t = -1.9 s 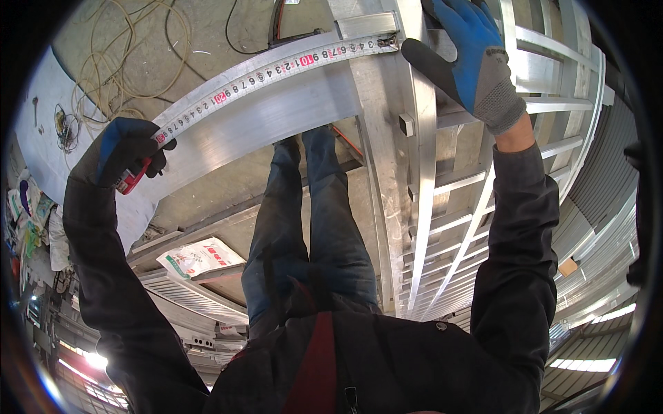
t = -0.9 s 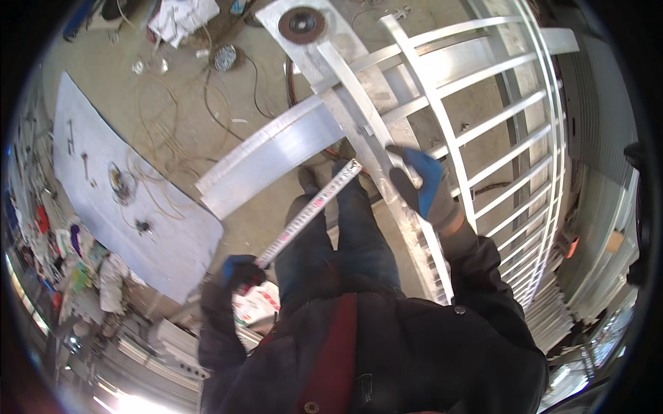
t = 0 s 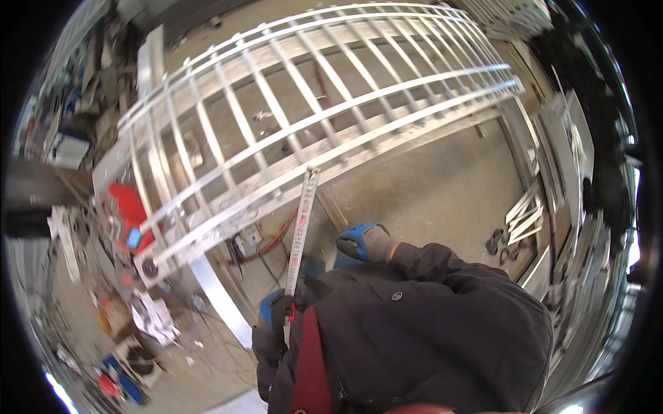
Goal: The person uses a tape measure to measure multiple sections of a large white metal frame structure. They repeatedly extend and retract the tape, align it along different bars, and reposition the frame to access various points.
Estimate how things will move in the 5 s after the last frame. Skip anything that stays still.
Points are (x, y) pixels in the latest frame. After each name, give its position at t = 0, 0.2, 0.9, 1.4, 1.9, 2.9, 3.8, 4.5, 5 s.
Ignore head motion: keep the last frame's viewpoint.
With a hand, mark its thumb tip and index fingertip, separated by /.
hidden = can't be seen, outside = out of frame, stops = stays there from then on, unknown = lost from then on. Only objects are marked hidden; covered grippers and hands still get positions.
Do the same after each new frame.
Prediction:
red and silver tape measure: (289, 310) (318, 284) (508, 170) (532, 148) (547, 140) (545, 129) (539, 124) stops
large white metal railing frame: (316, 93) (316, 93) (316, 93) (316, 93) (316, 93) (316, 93) (316, 93) (316, 93) (511, 62)
left hand: (289, 296)/(295, 292) (320, 269)/(326, 265) (508, 161)/(505, 163) (533, 144)/(531, 143) (546, 128)/(541, 131) (532, 109)/(528, 111) (517, 80)/(515, 78) stops
right hand: (345, 246)/(344, 240) (392, 230)/(390, 227) (517, 159)/(508, 153) (537, 144)/(533, 140) (549, 135)/(543, 136) (543, 124)/(542, 129) (534, 120)/(535, 125) stops

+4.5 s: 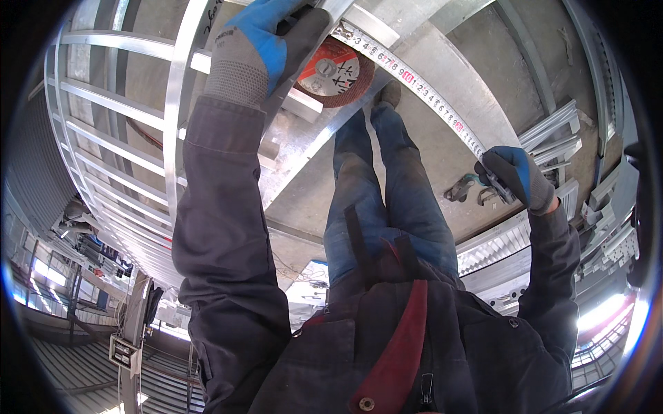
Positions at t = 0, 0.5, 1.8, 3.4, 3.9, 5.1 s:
red and silver tape measure: (497, 182) (497, 179) (497, 174) (431, 79) (420, 70) (415, 70)
large white metal railing frame: (126, 166) (130, 163) (143, 177) (135, 191) (141, 179) (143, 178)
left hand: (325, 15)/outside (335, 24)/outside (337, 23)/outside (341, 30)/outside (335, 29)/outside (336, 29)/outside
right hand: (487, 157)/(481, 171) (487, 151)/(482, 167) (486, 150)/(483, 167) (412, 65)/(418, 42) (387, 51)/(396, 35) (383, 49)/(396, 28)

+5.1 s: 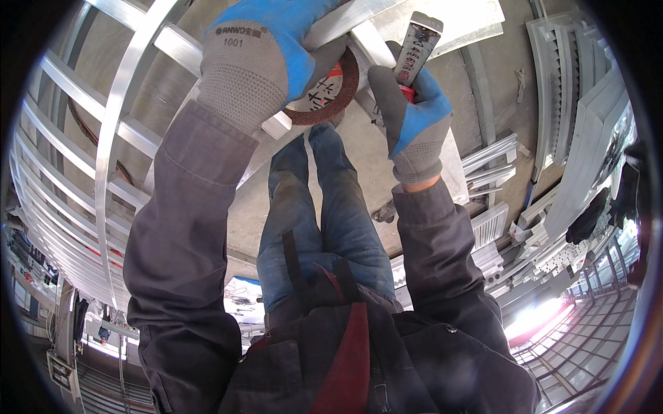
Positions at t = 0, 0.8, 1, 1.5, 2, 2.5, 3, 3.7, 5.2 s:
red and silver tape measure: (397, 100) (407, 200) (420, 209) (438, 201) (440, 198) (442, 195) (443, 191) (433, 165) (405, 88)
large white metal railing frame: (73, 186) (60, 172) (60, 172) (60, 172) (72, 158) (76, 159) (83, 181) (63, 219) (76, 214)
left hand: (337, 39)/outside (374, 149)/(369, 136) (356, 111)/(347, 105) (334, 17)/outside (334, 20)/outside (336, 34)/outside (345, 31)/outside (347, 34)/outside (340, 37)/outside
right hand: (374, 72)/(388, 53) (383, 201)/(378, 190) (413, 192)/(400, 196) (434, 175)/(421, 185) (432, 167)/(419, 177) (435, 164)/(423, 176) (436, 162)/(423, 173) (427, 168)/(431, 122) (362, 74)/(389, 62)

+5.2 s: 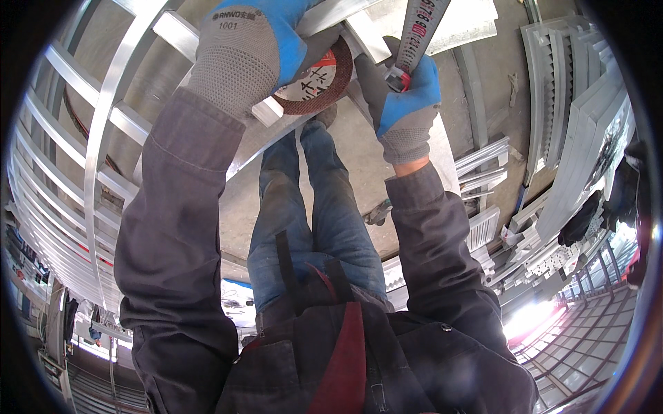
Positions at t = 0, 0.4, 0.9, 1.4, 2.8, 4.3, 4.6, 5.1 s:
red and silver tape measure: (398, 81) (401, 80) (420, 188) (427, 170) (431, 166) (429, 163) (430, 164) (418, 190)
large white metal railing frame: (60, 186) (58, 188) (53, 157) (65, 122) (77, 163) (85, 214) (84, 216) (69, 199)
left hand: (335, 26)/outside (336, 26)/outside (327, 12)/outside (329, 11)/outside (333, 11)/outside (332, 10)/outside (333, 9)/outside (328, 7)/outside
right hand: (356, 65)/(383, 55) (366, 65)/(387, 49) (407, 158)/(389, 167) (410, 133)/(394, 149) (417, 126)/(398, 143) (415, 125)/(395, 139) (416, 124)/(395, 136) (404, 170)/(389, 171)

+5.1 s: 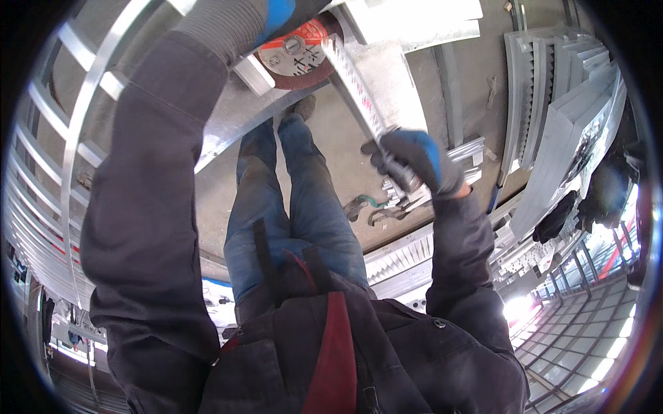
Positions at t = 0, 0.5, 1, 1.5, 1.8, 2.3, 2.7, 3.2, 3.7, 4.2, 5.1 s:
red and silver tape measure: (400, 171) (333, 265) (273, 341) (229, 354) (209, 353) (203, 357) (173, 350) (154, 343) (145, 336) (137, 326) (129, 329)
large white metal railing frame: (43, 186) (43, 186) (43, 186) (43, 186) (43, 186) (43, 186) (43, 186) (43, 186) (43, 186) (43, 186) (84, 325)
left hand: outside (311, 256)/(288, 220) (263, 339)/(260, 308) (220, 338)/(217, 328) (205, 341)/(203, 332) (198, 348)/(199, 339) (169, 343)/(168, 337) (151, 338)/(152, 335) (140, 334)/(141, 331) (131, 323)/(133, 320) (124, 324)/(126, 322)
right hand: (386, 150)/(371, 153) (323, 257)/(305, 240) (260, 349)/(248, 344) (184, 381)/(182, 374) (134, 365)/(134, 358) (139, 347)/(139, 343) (143, 348)/(143, 345) (130, 338)/(131, 333) (107, 328)/(109, 323) (94, 320)/(91, 315) (95, 311)/(91, 311)

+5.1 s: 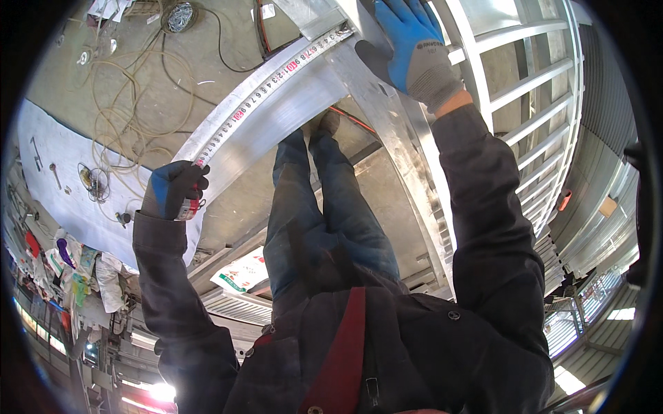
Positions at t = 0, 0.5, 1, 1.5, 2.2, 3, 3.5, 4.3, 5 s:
red and silver tape measure: (189, 204) (182, 196) (185, 195) (185, 196) (187, 195) (275, 255) (320, 306) (338, 334) (403, 328)
large white metal railing frame: (523, 155) (515, 141) (509, 130) (505, 117) (494, 105) (500, 146) stops
left hand: (198, 167)/(205, 174) (192, 161)/(199, 169) (193, 161)/(200, 170) (193, 162)/(201, 170) (193, 163)/(200, 170) (288, 255)/(286, 221) (326, 307)/(313, 270) (341, 335)/(329, 320) (395, 336)/(404, 322)
right hand: (369, 47)/outside (359, 37)/outside (361, 37)/outside (360, 34)/outside (364, 27)/outside (463, 156)/(458, 130) (414, 271)/(376, 250) (335, 347)/(331, 328) (410, 332)/(402, 322)

